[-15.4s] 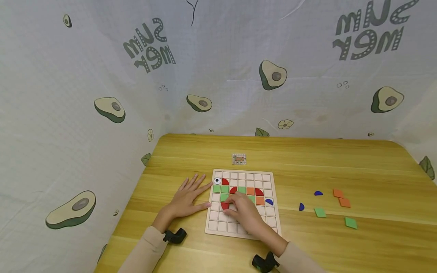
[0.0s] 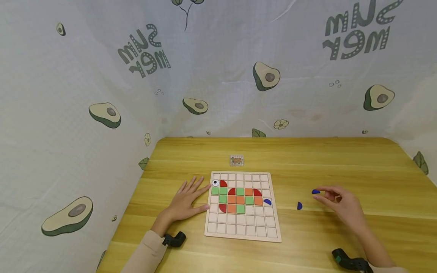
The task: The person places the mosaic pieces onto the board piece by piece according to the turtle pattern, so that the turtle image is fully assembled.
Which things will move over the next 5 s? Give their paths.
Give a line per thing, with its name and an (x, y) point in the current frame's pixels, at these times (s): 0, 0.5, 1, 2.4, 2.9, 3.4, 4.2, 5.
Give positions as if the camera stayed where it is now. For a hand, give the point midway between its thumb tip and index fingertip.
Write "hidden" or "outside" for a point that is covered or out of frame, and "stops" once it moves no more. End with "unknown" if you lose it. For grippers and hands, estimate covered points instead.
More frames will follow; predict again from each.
orange square tile: (342, 199) (342, 199) (342, 198) (333, 194) (300, 194) (265, 203) (249, 209) (249, 209)
right hand: (325, 195) (350, 198) (356, 202) (344, 197) (310, 197) (275, 205) (257, 211) (258, 212)

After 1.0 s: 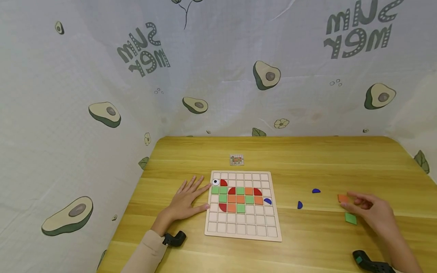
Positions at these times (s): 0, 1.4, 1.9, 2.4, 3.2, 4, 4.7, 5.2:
orange square tile: (343, 198) (333, 194) (300, 194) (265, 202) (250, 208) stops
right hand: (356, 201) (345, 197) (310, 196) (275, 205) (257, 211) (258, 211) (276, 202) (315, 201)

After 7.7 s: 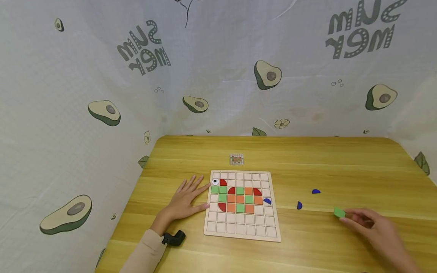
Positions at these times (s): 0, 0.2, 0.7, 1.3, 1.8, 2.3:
green square tile: (339, 212) (329, 208) (290, 205) (263, 209) (259, 209) (259, 209)
right hand: (354, 216) (342, 212) (302, 209) (274, 211) (270, 211) (269, 211)

